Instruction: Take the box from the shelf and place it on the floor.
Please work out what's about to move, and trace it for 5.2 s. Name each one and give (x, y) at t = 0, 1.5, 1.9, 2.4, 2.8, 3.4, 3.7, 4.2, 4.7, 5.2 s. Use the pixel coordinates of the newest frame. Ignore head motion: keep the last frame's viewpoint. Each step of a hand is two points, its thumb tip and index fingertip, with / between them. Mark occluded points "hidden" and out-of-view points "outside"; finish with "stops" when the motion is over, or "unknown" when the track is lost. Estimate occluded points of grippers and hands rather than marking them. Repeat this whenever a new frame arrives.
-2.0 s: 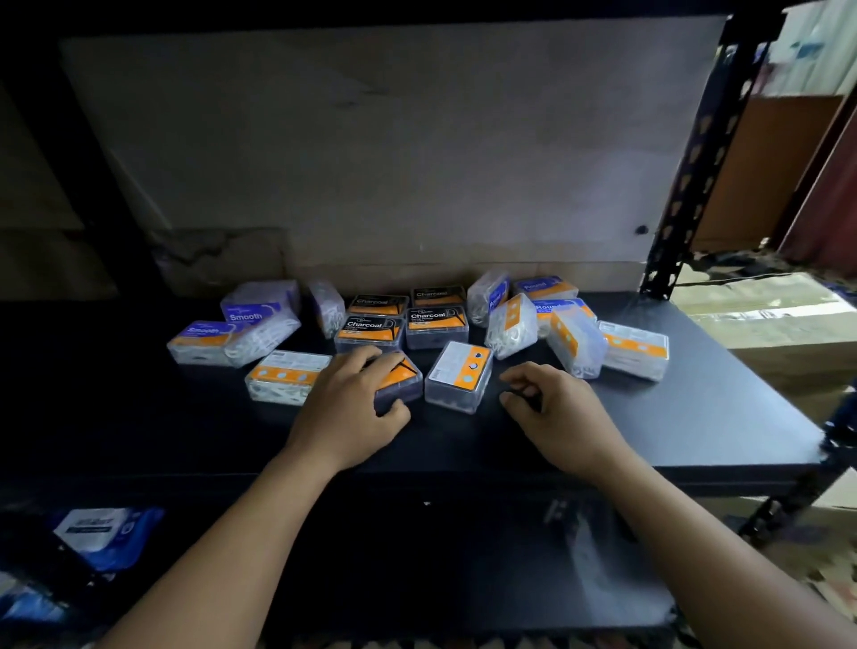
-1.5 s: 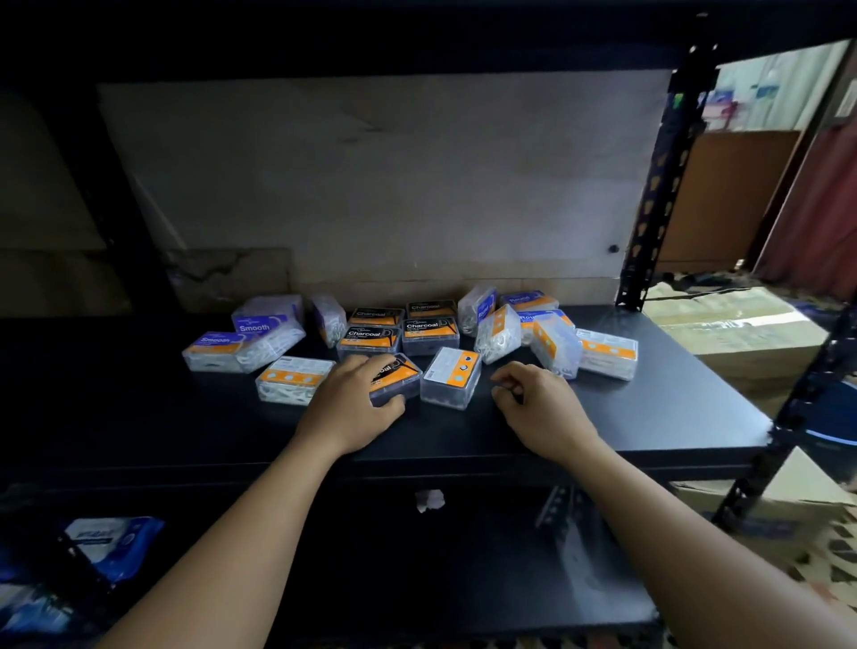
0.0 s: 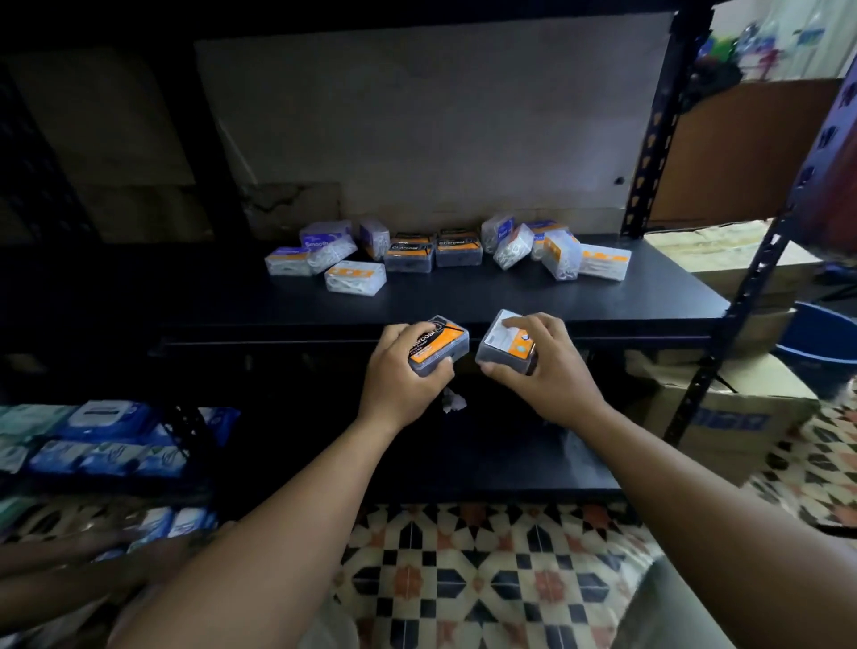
black and orange Charcoal floss box: (438, 345) (434, 583) (428, 586) stops
dark floss box with white and orange label: (508, 343) (486, 577) stops
black and orange Charcoal floss box: (408, 260) (408, 260) (408, 260) (408, 260) (408, 260) (411, 254) (411, 258) (404, 249) (414, 254) (425, 311)
black and orange Charcoal floss box: (458, 253) (458, 253) (458, 253) (458, 253) (458, 253) (456, 250) (455, 253) (459, 260) (478, 270) (495, 312)
left hand: (446, 362)/(435, 331) (439, 571)/(429, 563) (465, 553)/(454, 535) (446, 383)/(442, 350) (454, 294)/(446, 283) (415, 244)/(387, 242) (422, 244)/(387, 253) (414, 257)/(397, 227) (422, 264)/(408, 246) (435, 328)/(422, 307)
right hand: (487, 366)/(505, 325) (483, 586)/(489, 553) (466, 552)/(473, 535) (484, 370)/(480, 342) (472, 292)/(477, 282) (461, 245)/(474, 228) (453, 246)/(467, 240) (445, 259)/(470, 246) (480, 282)/(479, 249) (498, 337)/(502, 289)

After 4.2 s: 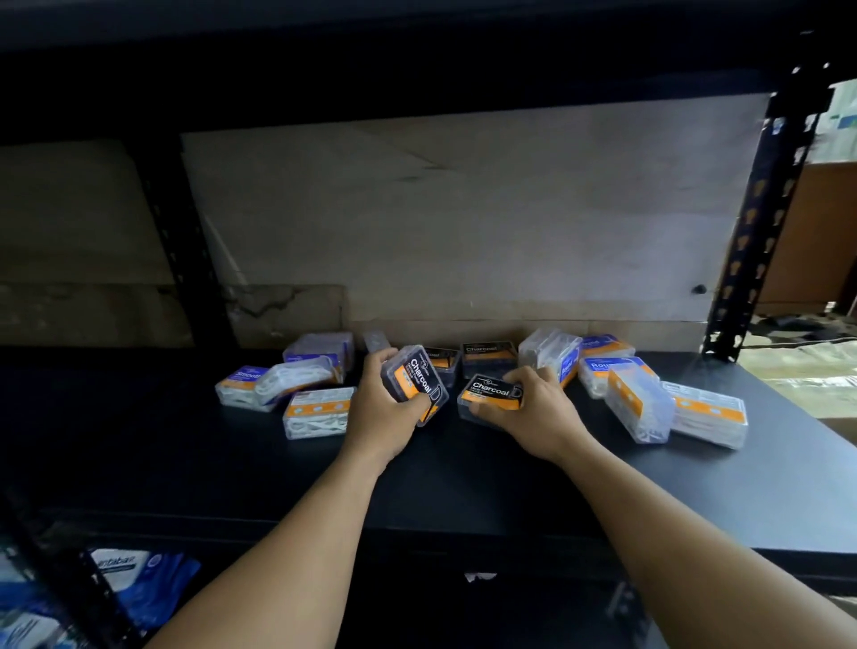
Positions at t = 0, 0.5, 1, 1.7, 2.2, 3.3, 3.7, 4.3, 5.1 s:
black and orange Charcoal floss box: (415, 383) (427, 394) (439, 536) outside outside stops
black and orange Charcoal floss box: (490, 397) (520, 428) (559, 539) outside outside stops
left hand: (427, 399)/(406, 357) (438, 414)/(419, 386) (456, 576)/(434, 532) outside outside (446, 527)/(437, 475) (442, 423)/(428, 397) (438, 356)/(409, 352) (449, 382)/(419, 352)
right hand: (471, 405)/(504, 378) (524, 453)/(522, 399) (566, 591)/(569, 497) outside outside (498, 502)/(495, 476) (487, 431)/(489, 402) (483, 357)/(491, 347) (469, 374)/(511, 356)

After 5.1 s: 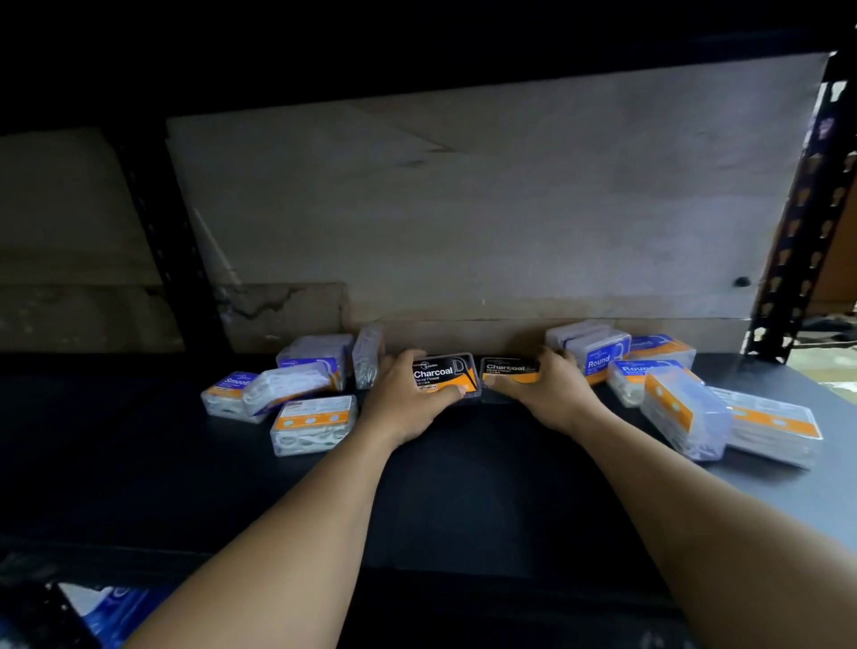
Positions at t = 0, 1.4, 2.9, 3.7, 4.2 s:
black and orange Charcoal floss box: (446, 376) outside outside stops
black and orange Charcoal floss box: (509, 376) outside outside stops
left hand: (461, 389)/(427, 355) outside outside (640, 578)/(607, 509) (610, 440)/(591, 416)
right hand: (484, 379)/(529, 359) outside outside (742, 562)/(734, 536) (768, 452)/(783, 409)

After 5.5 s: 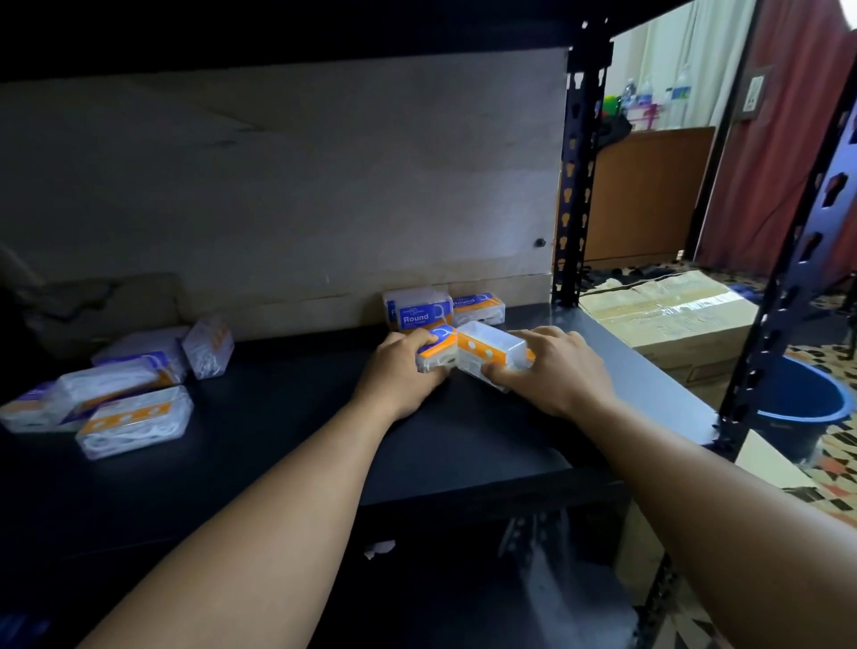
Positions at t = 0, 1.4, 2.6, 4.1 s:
blue and orange Round floss box: (437, 347) outside outside outside
pair of white and orange floss boxes: (493, 352) outside outside outside
left hand: (450, 370)/(434, 338) outside/(494, 616) outside (412, 399)/(402, 391)
right hand: (487, 364)/(510, 332) outside outside (465, 389)/(467, 367)

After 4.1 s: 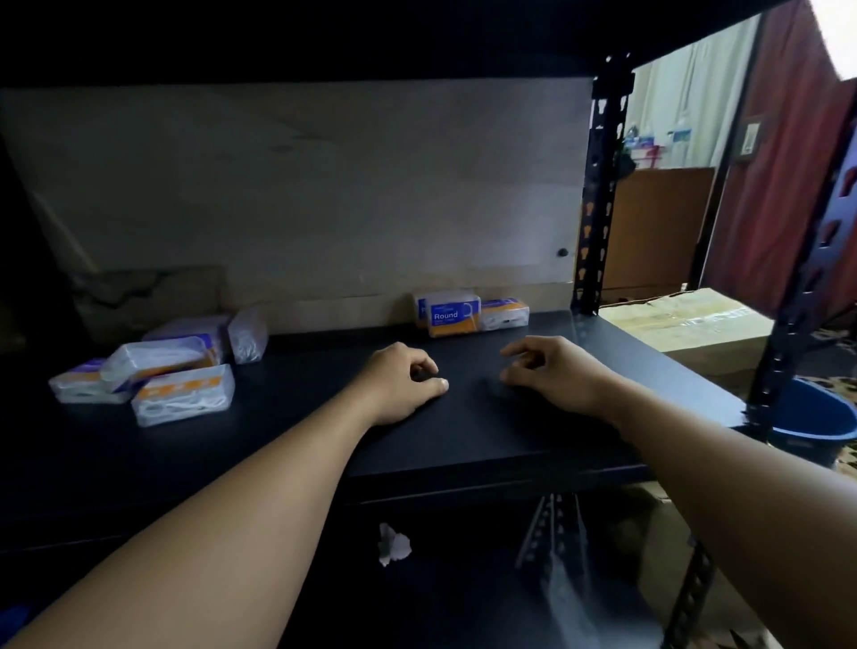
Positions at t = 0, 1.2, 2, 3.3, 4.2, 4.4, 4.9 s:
pair of clear Round floss boxes: (447, 312) (446, 310) (442, 315) (507, 545) outside outside outside
blue and orange Round floss box: (503, 314) (498, 316) (497, 321) (645, 554) outside outside outside
left hand: (448, 384)/(437, 379) (447, 322)/(420, 302) (444, 338)/(423, 302) (529, 621)/(465, 516) outside outside outside
right hand: (499, 377)/(500, 358) (494, 323)/(510, 310) (487, 337)/(511, 307) (625, 601)/(651, 526) outside outside outside

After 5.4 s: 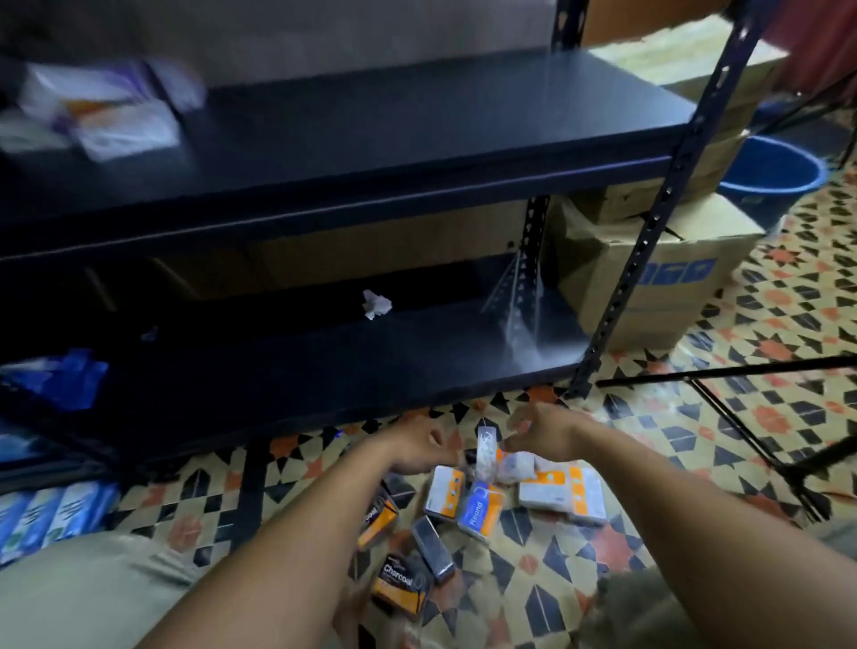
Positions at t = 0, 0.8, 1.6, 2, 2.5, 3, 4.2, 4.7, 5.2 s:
clear floss box with purple and orange label: (83, 88) (83, 88) (96, 97) (70, 103) (91, 125) (88, 133) (161, 465) (238, 516) (248, 527)
white and orange floss box: (127, 130) (127, 130) (134, 133) (141, 125) (159, 107) (158, 105) (250, 421) (302, 484) (321, 495)
left hand: (463, 463)/(443, 457) (121, 186)/(119, 168) (1, 26)/(44, 116) (68, 97)/(35, 88) (85, 138)/(70, 117) (99, 143)/(62, 124) (153, 481)/(128, 486) (240, 526)/(218, 532) (248, 522)/(230, 534)
right hand: (501, 443)/(510, 433) (144, 173)/(157, 140) (117, 93)/(175, 90) (124, 109)/(176, 110) (141, 125)/(171, 87) (159, 123)/(163, 87) (255, 431)/(256, 401) (304, 485)/(311, 460) (294, 493)/(304, 479)

